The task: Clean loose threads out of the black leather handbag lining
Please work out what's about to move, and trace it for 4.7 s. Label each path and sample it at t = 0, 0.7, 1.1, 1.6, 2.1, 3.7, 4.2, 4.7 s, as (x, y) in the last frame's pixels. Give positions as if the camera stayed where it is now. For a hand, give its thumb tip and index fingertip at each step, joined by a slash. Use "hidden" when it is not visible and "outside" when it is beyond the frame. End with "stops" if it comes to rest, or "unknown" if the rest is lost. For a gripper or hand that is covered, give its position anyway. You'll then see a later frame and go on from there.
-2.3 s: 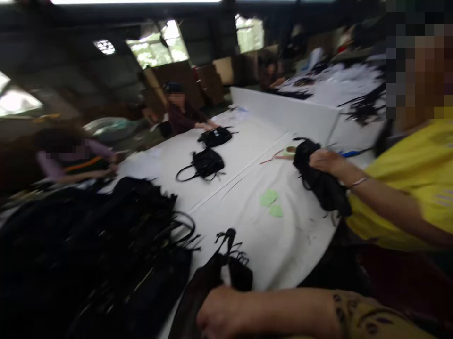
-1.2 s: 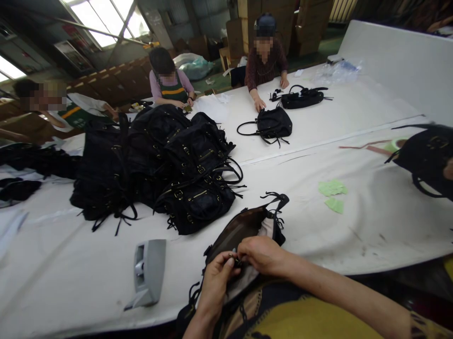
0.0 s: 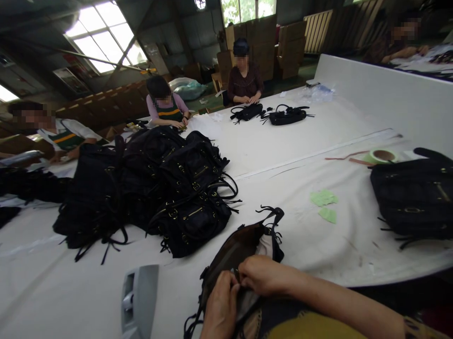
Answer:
black leather handbag with beige lining: (237, 264) (234, 267) (241, 267) (236, 267) (230, 262) (245, 256) (233, 256) (238, 255)
right hand: (245, 284)/(243, 282) (251, 253)/(253, 256) (226, 303)/(218, 302) (226, 310)/(221, 310) (250, 240)/(248, 241) unknown

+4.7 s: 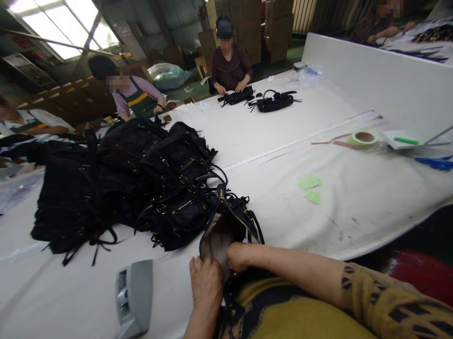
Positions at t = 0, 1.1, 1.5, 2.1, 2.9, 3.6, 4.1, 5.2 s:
black leather handbag with beige lining: (228, 243) (225, 246) (227, 246) (229, 247) (233, 244) (238, 240) (236, 246) (234, 247)
left hand: (218, 266)/(218, 269) (214, 269)/(214, 274) (216, 269)/(216, 274) (217, 273)/(223, 267) (210, 275)/(212, 272) (219, 263)/(223, 260) (221, 269)/(223, 260) (223, 273)/(224, 271)
right hand: (231, 267)/(233, 272) (225, 269)/(225, 270) (225, 270)/(225, 271) (228, 270)/(226, 273) (223, 260)/(230, 262) (223, 254)/(226, 251) (224, 264)/(227, 259) (227, 269)/(235, 263)

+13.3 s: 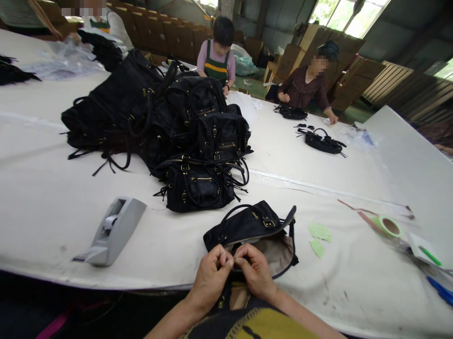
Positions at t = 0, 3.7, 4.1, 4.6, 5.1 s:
black leather handbag with beige lining: (252, 241) (256, 246) (265, 252) (271, 238) (277, 257)
left hand: (232, 260)/(223, 267) (247, 216)/(244, 216) (251, 218)/(249, 217) (267, 199)/(259, 201) (269, 225)/(257, 230)
right hand: (236, 258)/(238, 264) (262, 256)/(263, 257) (273, 255)/(272, 258) (282, 249)/(281, 250) (289, 277)/(286, 280)

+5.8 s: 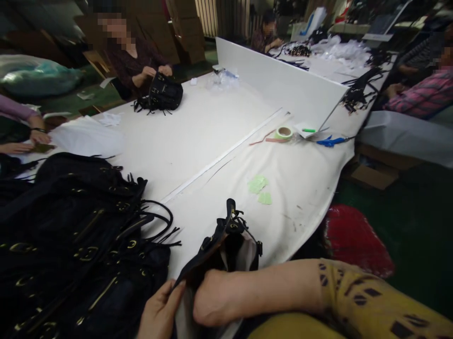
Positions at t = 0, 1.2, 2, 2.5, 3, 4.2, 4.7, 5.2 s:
black leather handbag with beige lining: (219, 278) (220, 297) (224, 292) (227, 293) (228, 296) (223, 298) (227, 306) (221, 295)
left hand: (187, 281)/(186, 283) (193, 287)/(193, 293) (195, 298)/(193, 293) (197, 300)/(195, 294) (197, 301)/(195, 298) (197, 298)/(197, 305) (198, 287)/(195, 273) (204, 249)/(205, 254)
right hand: (209, 316)/(218, 319) (272, 211)/(270, 210) (277, 211)/(276, 212) (274, 213)/(273, 210) (285, 205)/(281, 207) (234, 253)/(230, 254) (233, 267)/(233, 265) (234, 258)/(230, 259)

